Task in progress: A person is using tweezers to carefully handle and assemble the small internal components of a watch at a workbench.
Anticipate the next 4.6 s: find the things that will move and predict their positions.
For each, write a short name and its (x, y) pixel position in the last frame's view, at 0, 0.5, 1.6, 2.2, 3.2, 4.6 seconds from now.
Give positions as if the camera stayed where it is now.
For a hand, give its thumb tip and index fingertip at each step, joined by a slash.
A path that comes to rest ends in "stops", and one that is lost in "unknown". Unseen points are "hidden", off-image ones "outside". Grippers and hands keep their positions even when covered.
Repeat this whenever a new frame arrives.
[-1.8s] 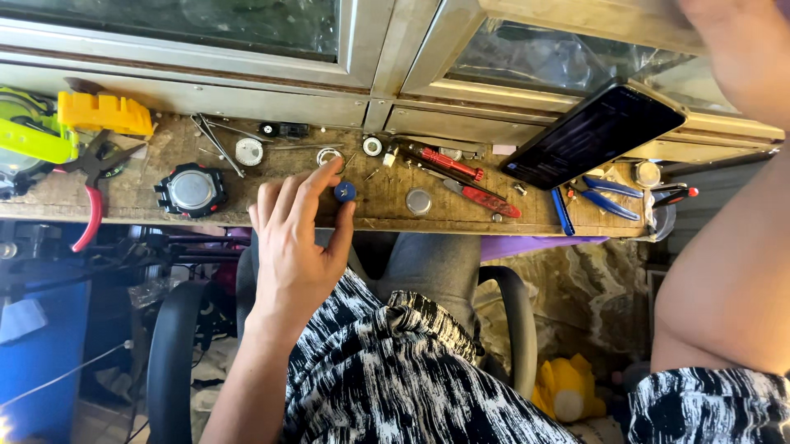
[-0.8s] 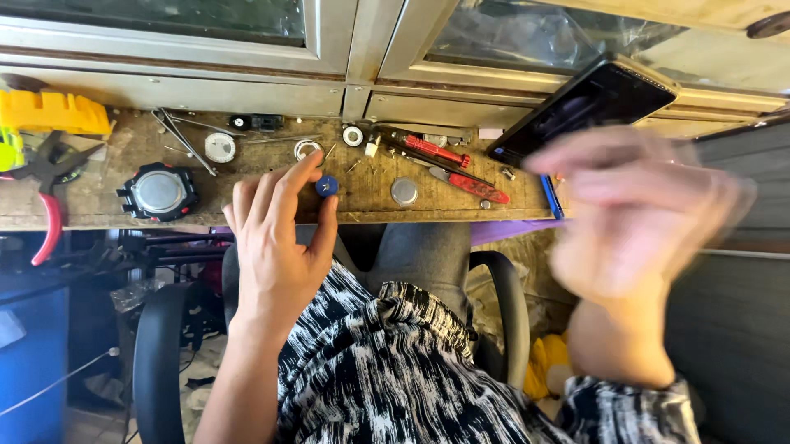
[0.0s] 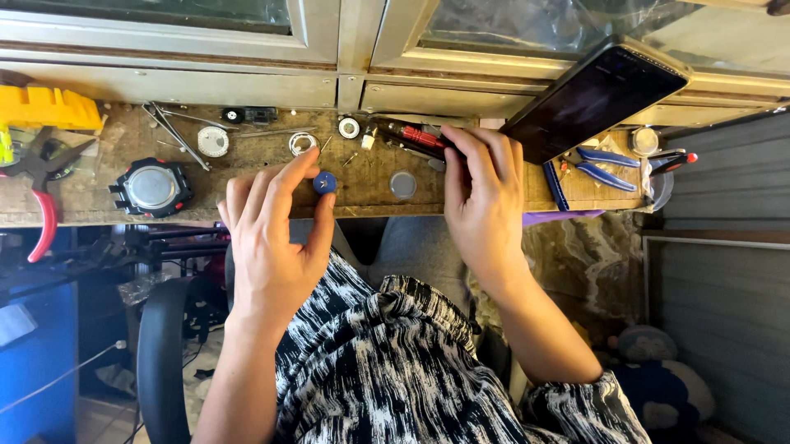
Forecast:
right hand: (452, 150)/(444, 128) (447, 152)/(440, 131) (591, 185)/(590, 177) (617, 173)/(609, 159) (586, 143)/(586, 142) (377, 204)/(367, 188)

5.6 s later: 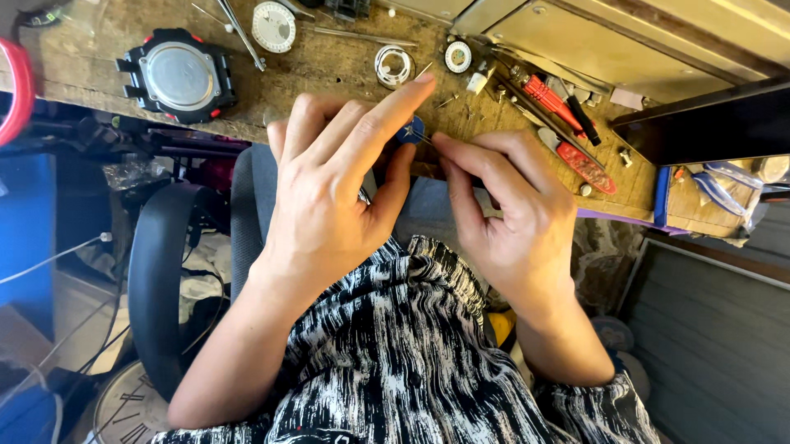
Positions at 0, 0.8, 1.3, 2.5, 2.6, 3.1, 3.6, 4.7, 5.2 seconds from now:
metal tweezers: (434, 144) (430, 143) (433, 141) hidden hidden hidden hidden (524, 168) (523, 177)
left hand: (404, 139)/(425, 80) (408, 137)/(439, 87) (408, 137)/(446, 90) (408, 136)/(459, 88) (408, 135)/(460, 88) (405, 136)/(459, 89) (407, 137)/(460, 89) (409, 143)/(435, 75) (408, 139)/(426, 70)
right hand: (451, 152)/(438, 140) (454, 158)/(437, 145) (451, 150)/(445, 152) (452, 140)/(457, 145) (459, 135)/(449, 136) (453, 145)/(448, 147) (460, 137)/(451, 139) (496, 157)/(500, 153) (515, 184)/(520, 171)

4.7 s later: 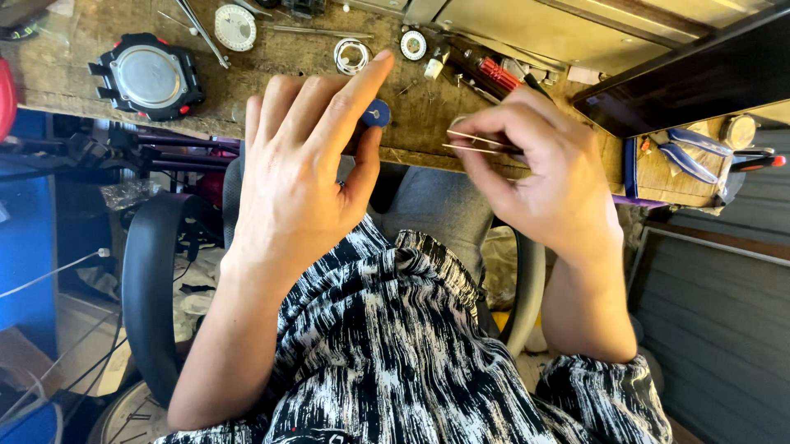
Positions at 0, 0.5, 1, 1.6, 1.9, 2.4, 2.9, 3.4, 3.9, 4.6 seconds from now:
metal tweezers: (484, 144) (485, 154) (472, 153) (473, 152) (477, 143) (448, 119) (448, 124) (453, 126) (433, 128) (405, 130)
left hand: (370, 127)/(384, 58) (369, 124)/(375, 54) (369, 122)/(372, 52) (370, 123)/(369, 51) (372, 122)/(367, 51) (371, 126)/(374, 60) (367, 127)/(394, 81) (364, 144)/(410, 102) (369, 131)/(396, 75) (366, 127)/(383, 71)
right hand: (457, 137)/(460, 133) (478, 162)/(481, 148) (466, 155)/(465, 147) (463, 153)/(462, 148) (457, 139)/(453, 134) (442, 118)/(441, 114) (447, 127)/(441, 118) (449, 130)/(443, 115) (432, 133)/(431, 119) (410, 129)/(398, 120)

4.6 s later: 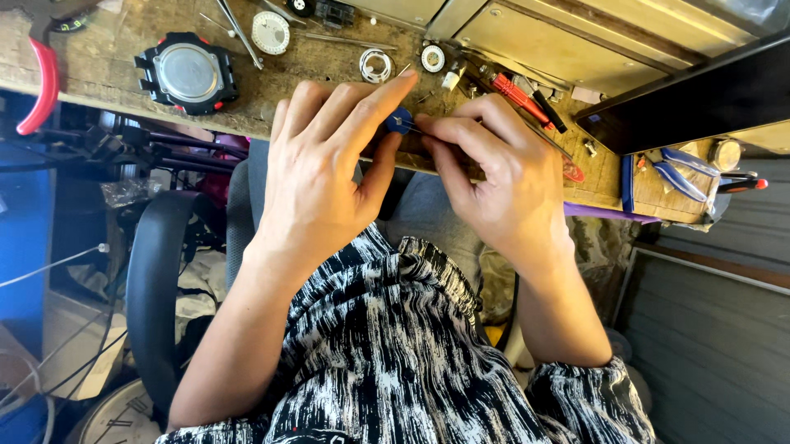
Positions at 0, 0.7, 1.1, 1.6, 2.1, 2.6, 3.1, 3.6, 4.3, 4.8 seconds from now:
metal tweezers: (426, 133) (419, 130) (420, 130) (420, 130) (421, 131) (421, 129) hidden hidden (428, 140) (499, 142)
left hand: (391, 128)/(413, 77) (397, 130)/(399, 112) (400, 129)/(396, 125) (400, 126)/(398, 123) (400, 128)/(402, 116) (400, 128)/(406, 104) (399, 129)/(404, 112) (402, 128)/(402, 119) (402, 129)/(405, 110) (399, 128)/(404, 93)
right hand: (431, 133)/(420, 124) (428, 133)/(421, 126) (430, 133)/(421, 126) (430, 133)/(423, 130) (427, 133)/(422, 124) (430, 131)/(424, 124) (428, 134)/(428, 135) (428, 137)/(422, 135) (426, 137)/(423, 130) (480, 134)/(483, 120)

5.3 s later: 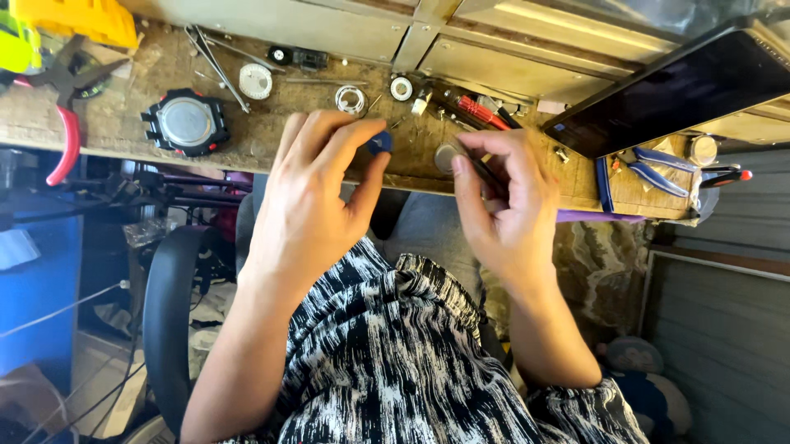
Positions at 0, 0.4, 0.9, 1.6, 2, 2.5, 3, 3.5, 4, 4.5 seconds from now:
small round blue watch dial: (380, 143) (410, 136) (411, 138) (408, 140) (410, 136) (409, 132) (407, 129) stops
metal tweezers: (481, 169) (463, 157) (446, 165) (441, 163) (446, 168) (435, 164) (427, 162) (419, 164) (404, 159) (418, 162)
left hand: (379, 152)/(382, 125) (404, 155)/(407, 123) (403, 159)/(406, 128) (398, 160)/(400, 139) (399, 159)/(399, 129) (400, 155)/(401, 126) (401, 147)/(401, 119) (403, 151)/(404, 124) (399, 147)/(402, 122) (401, 143)/(404, 118)
right hand: (460, 158)/(463, 146) (419, 156)/(423, 128) (420, 154)/(421, 132) (423, 152)/(421, 134) (420, 150)/(423, 128) (405, 147)/(420, 128) (410, 149)/(418, 123) (391, 159)/(413, 126) (387, 159)/(408, 123) (407, 162)/(412, 121)

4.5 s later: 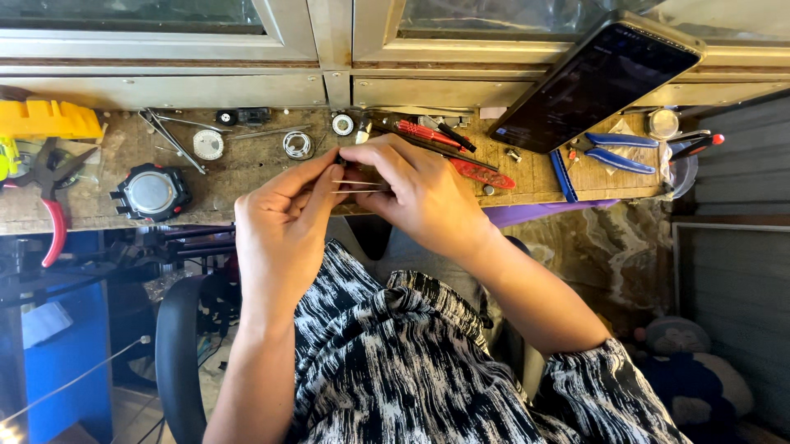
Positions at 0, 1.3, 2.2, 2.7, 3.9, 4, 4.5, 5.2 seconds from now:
small round blue watch dial: (338, 159) hidden (332, 180) (327, 178) hidden hidden hidden hidden
metal tweezers: (363, 187) (377, 159) (416, 151) (414, 150) (409, 149) stops
small dark watch movement: (343, 160) (356, 161) (372, 144) stops
left hand: (338, 175)/(340, 151) (324, 175)/(328, 155) (313, 181)/(327, 154) (311, 168)/(323, 147) (333, 174)/(331, 166) (333, 173)/(331, 167) (340, 175)/(335, 172) (337, 168)/(341, 157)
right hand: (356, 189)/(347, 153) (362, 171)/(361, 148) (374, 156)/(380, 142) stops

